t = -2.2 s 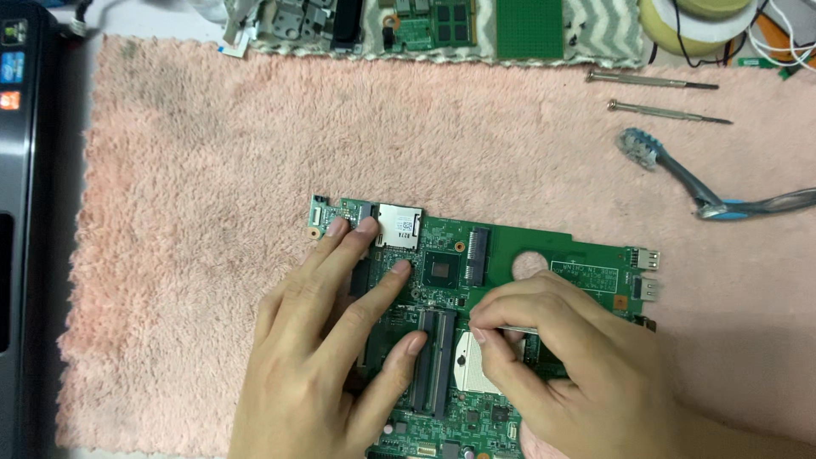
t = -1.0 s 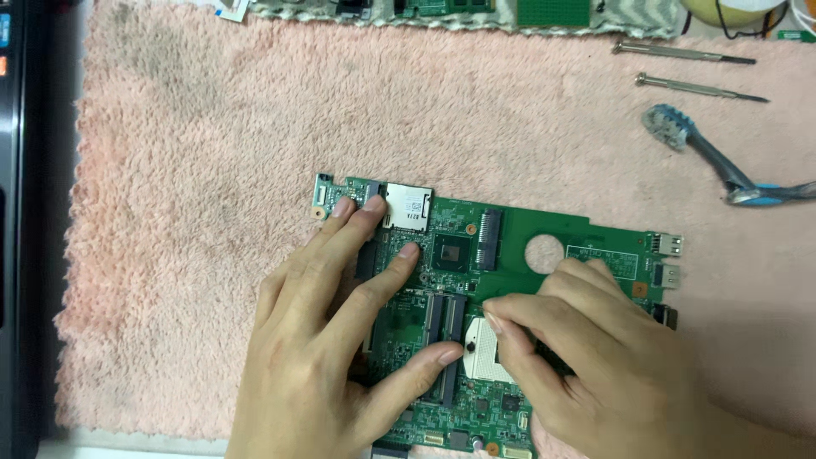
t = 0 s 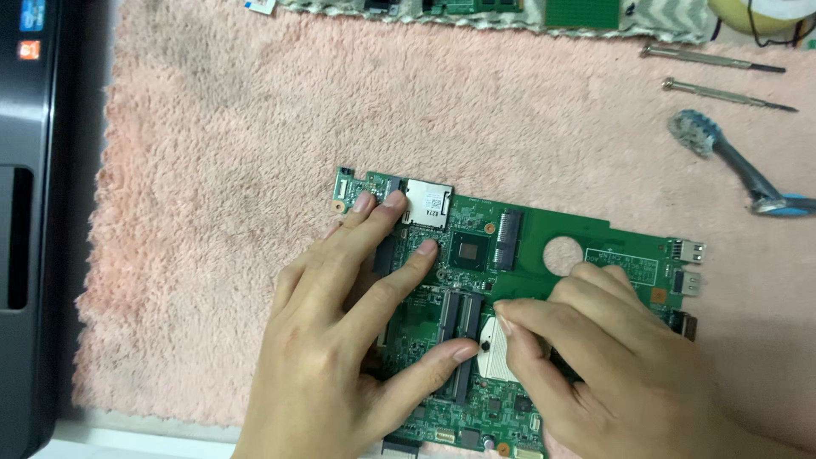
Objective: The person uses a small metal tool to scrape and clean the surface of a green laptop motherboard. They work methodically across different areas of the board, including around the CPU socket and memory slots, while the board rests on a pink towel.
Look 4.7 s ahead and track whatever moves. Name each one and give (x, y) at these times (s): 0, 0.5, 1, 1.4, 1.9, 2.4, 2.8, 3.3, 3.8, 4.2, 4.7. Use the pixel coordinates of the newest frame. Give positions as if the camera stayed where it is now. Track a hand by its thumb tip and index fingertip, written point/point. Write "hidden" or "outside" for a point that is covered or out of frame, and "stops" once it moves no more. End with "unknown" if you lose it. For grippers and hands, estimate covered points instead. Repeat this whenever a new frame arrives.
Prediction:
left hand: (470, 346)/(436, 251) (471, 348)/(437, 252) (469, 347)/(437, 252) (449, 324)/(434, 253) (441, 324)/(430, 256) (443, 327)/(429, 254) (439, 325)/(425, 254) stops
right hand: (506, 329)/(498, 317) (504, 325)/(501, 318) (505, 327)/(501, 318) (506, 331)/(499, 321) (506, 332)/(494, 326) (506, 336)/(493, 326) (499, 336)/(492, 327) (498, 336)/(490, 329) (494, 337)/(493, 327) (498, 340)/(492, 326) (498, 345)/(489, 337)

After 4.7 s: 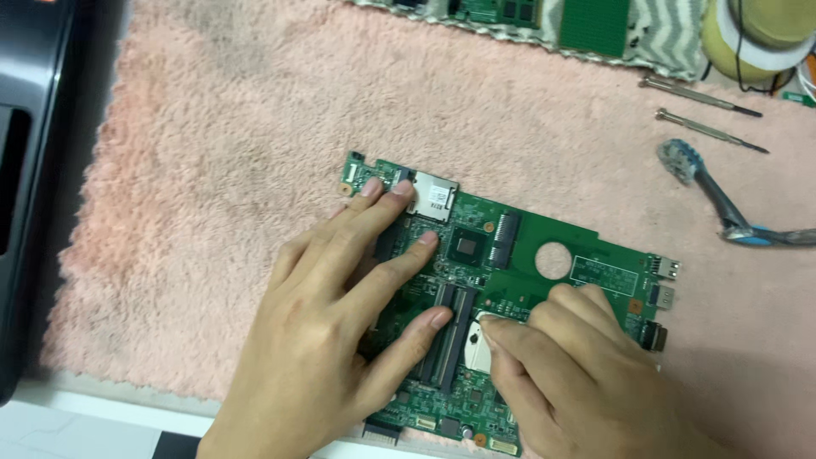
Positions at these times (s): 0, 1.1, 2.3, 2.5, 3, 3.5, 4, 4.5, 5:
small metal precision screwdriver: hidden hidden hidden (499, 342) (601, 266) (528, 238) (524, 243) (520, 248) (528, 247)
right hand: (493, 340)/(484, 332) (492, 331)/(484, 334) (503, 349)/(496, 344) (531, 346)/(500, 346) (552, 283)/(554, 264) (500, 266)/(519, 221) (490, 268)/(514, 235) (490, 275)/(507, 243) (491, 274)/(511, 248)

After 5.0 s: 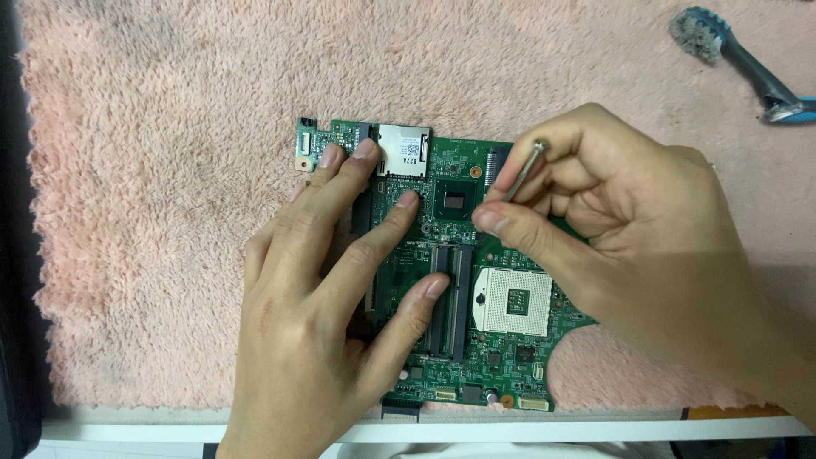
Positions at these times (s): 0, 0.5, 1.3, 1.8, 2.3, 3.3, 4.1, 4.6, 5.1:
small metal precision screwdriver: (518, 182) (512, 192) (518, 200) (518, 207) (508, 223) (514, 220) (503, 246) (504, 253) (506, 264)
left hand: (437, 278)/(415, 203) (439, 279)/(417, 204) (438, 276)/(417, 204) (438, 279)/(417, 206) (439, 278)/(419, 205) (437, 277)/(416, 206) (428, 289)/(405, 212) stops
right hand: (481, 222)/(498, 187) (476, 232)/(490, 198) (479, 239)/(490, 212) (478, 248)/(486, 220) (473, 257)/(483, 238) (476, 255)/(485, 240) (467, 281)/(477, 261) (469, 283)/(479, 267) (468, 303)/(478, 285)

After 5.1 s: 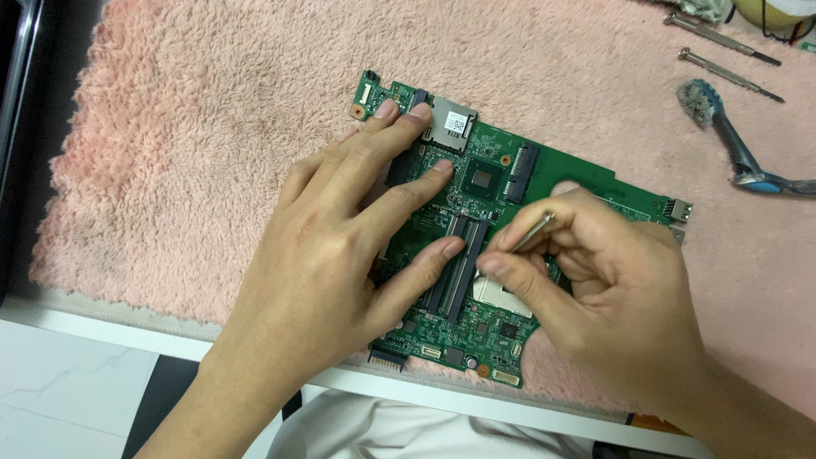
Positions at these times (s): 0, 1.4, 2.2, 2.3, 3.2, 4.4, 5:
small metal precision screwdriver: (524, 238) (510, 265) (549, 242) (548, 254) (542, 296) (530, 283) (514, 283)
left hand: (458, 241)/(451, 170) (457, 243)/(449, 174) (459, 244)/(450, 170) (458, 245)/(449, 172) (457, 240)/(449, 169) (453, 230)/(443, 160) (436, 218)/(444, 164)
right hand: (482, 267)/(495, 252) (471, 284)/(484, 278) (511, 241)/(537, 235) (512, 248)/(540, 251) (506, 284)/(538, 308) (510, 284)/(496, 281) (495, 269)/(488, 288)

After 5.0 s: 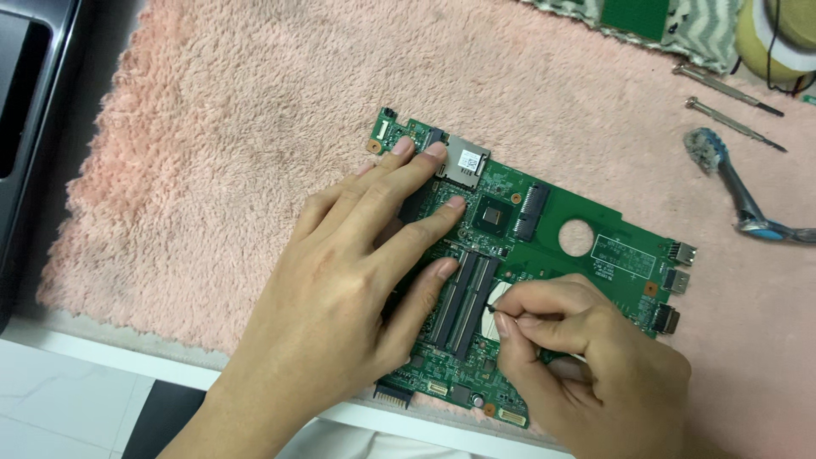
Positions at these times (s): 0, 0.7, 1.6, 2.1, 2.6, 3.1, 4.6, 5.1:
small metal precision screwdriver: (525, 325) (519, 324) (515, 340) (521, 349) (517, 348) (521, 358) stops
right hand: (506, 310)/(499, 328) (504, 314)/(496, 320) (497, 322)/(514, 354) (497, 334)/(523, 371) (496, 338)/(517, 372) (496, 343)/(531, 385) (502, 352)/(547, 384) (500, 348)/(544, 385)

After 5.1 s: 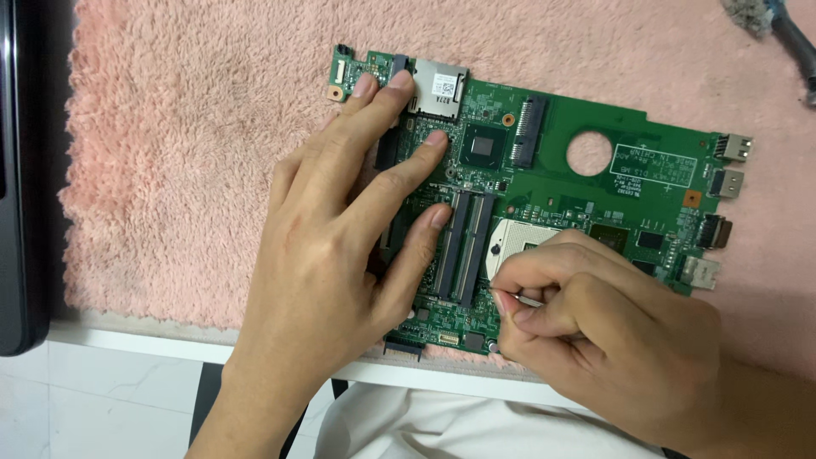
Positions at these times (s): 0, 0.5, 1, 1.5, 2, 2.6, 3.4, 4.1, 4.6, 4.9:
small metal precision screwdriver: (529, 301) (531, 304) (523, 312) (598, 261) (598, 182) (506, 182) (659, 213) outside outside outside
left hand: (439, 207)/(446, 141) (439, 207)/(444, 141) (436, 207)/(440, 141) (410, 216)/(415, 147) (398, 220)/(404, 153) (379, 214)/(383, 162) (376, 206)/(385, 159) (548, 152)/(565, 36) (571, 141)/(573, 91) (566, 143)/(587, 98)
right hand: (502, 290)/(552, 324) (498, 295)/(547, 327) (494, 305)/(538, 334) (531, 265)/(567, 277) (539, 211)/(599, 151) (492, 211)/(476, 174) (479, 247)/(477, 253) (753, 239)/(760, 211) (812, 272)/(799, 236) (809, 277)/(799, 232)

